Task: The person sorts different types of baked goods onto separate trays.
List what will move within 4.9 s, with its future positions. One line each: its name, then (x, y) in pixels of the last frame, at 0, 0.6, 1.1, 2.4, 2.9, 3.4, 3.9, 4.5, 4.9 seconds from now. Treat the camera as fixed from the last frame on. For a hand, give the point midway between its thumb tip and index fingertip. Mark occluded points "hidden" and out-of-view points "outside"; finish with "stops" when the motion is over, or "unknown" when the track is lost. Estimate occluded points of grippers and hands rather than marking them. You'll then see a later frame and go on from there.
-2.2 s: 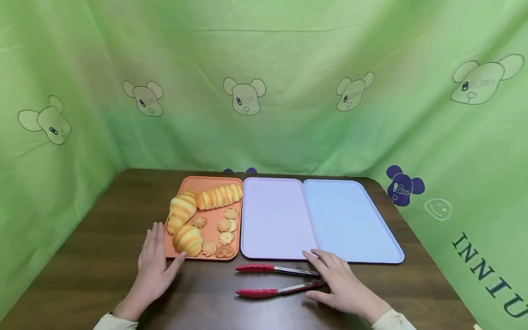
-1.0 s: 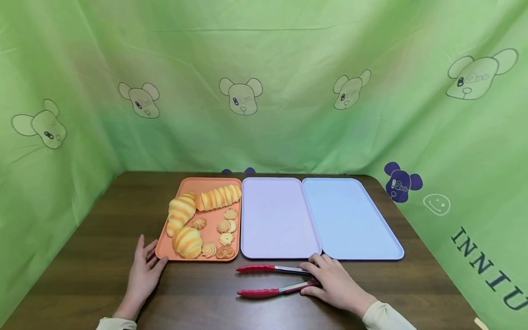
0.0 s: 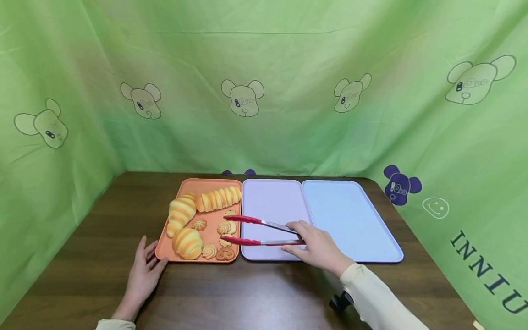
red-tipped metal tongs: (266, 233) (268, 204) (266, 195) (271, 197) (270, 196) (269, 201) (269, 202) (274, 198) (277, 195)
long striped bread roll: (219, 199) (219, 199) (219, 199) (219, 199) (219, 199) (216, 199) (217, 199) (221, 192) (223, 189)
right hand: (298, 238) (293, 210) (287, 198) (291, 196) (289, 197) (289, 204) (289, 205) (296, 204) (301, 203)

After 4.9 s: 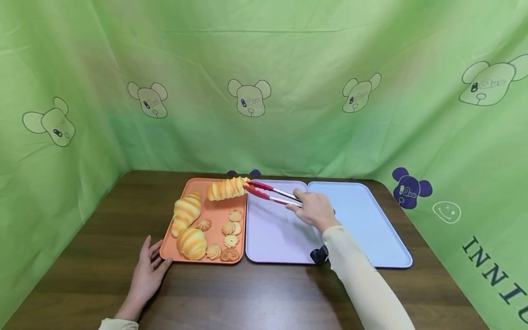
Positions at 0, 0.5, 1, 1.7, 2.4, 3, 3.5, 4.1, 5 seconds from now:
red-tipped metal tongs: (282, 196) (294, 194) (311, 196) (327, 198) (317, 199) (319, 205) (321, 205) (322, 200) (307, 197)
long striped bread roll: (228, 189) (239, 185) (256, 180) (274, 182) (270, 187) (271, 190) stops
right hand: (306, 205) (319, 203) (336, 204) (351, 207) (341, 208) (343, 213) (344, 214) (346, 209) (329, 204)

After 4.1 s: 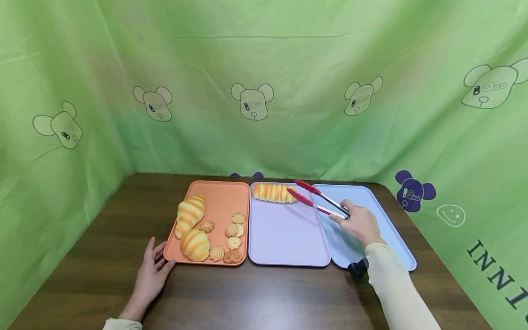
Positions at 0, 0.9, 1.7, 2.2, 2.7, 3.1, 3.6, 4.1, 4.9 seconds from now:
red-tipped metal tongs: (325, 203) (310, 199) (285, 207) (269, 208) (251, 215) (242, 226) (234, 238) (233, 245) (231, 248)
right hand: (349, 211) (331, 206) (306, 213) (290, 214) (273, 220) (264, 232) (256, 243) (254, 246) (251, 257)

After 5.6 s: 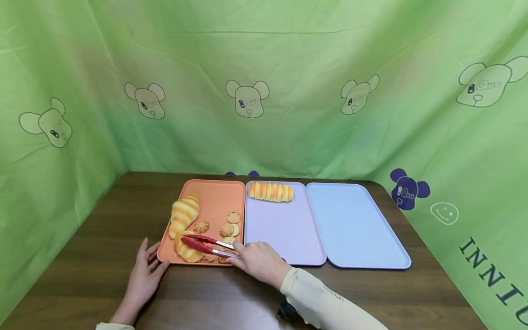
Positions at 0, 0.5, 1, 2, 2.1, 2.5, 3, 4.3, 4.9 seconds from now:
red-tipped metal tongs: (224, 248) (225, 248) (234, 238) (272, 225) (275, 224) (285, 220) (289, 223) stops
short plump croissant: (189, 246) (188, 245) (196, 231) (236, 214) (239, 212) (252, 208) (258, 211) stops
right hand: (248, 255) (249, 253) (259, 246) (295, 235) (298, 234) (309, 232) stops

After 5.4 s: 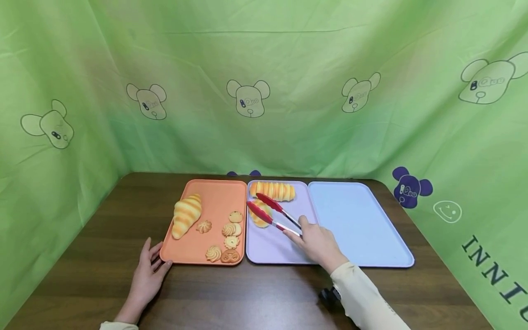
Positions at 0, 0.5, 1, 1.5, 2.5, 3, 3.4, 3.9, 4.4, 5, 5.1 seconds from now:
red-tipped metal tongs: (286, 221) (270, 226) (252, 229) (237, 236) (224, 244) (220, 242) (218, 238) (217, 235) (214, 236) stops
right hand: (307, 231) (291, 233) (275, 236) (260, 242) (243, 250) (241, 247) (238, 244) (236, 241) (230, 242) stops

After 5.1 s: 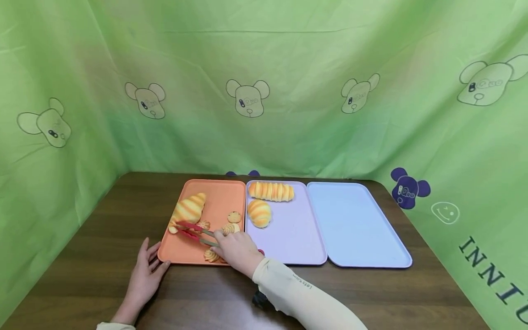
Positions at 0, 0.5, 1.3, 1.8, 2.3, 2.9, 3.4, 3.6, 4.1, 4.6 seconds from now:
red-tipped metal tongs: (212, 237) (215, 237) (224, 231) (235, 228) (251, 224) (274, 223) (292, 225) (301, 228) (318, 238) (319, 247)
large tapered croissant: (188, 211) (189, 210) (197, 203) (208, 199) (223, 194) (246, 191) (264, 192) (274, 194) (291, 204) (293, 216)
right hand: (229, 244) (232, 242) (241, 233) (255, 234) (271, 231) (293, 230) (312, 235) (320, 237) (336, 247) (342, 256)

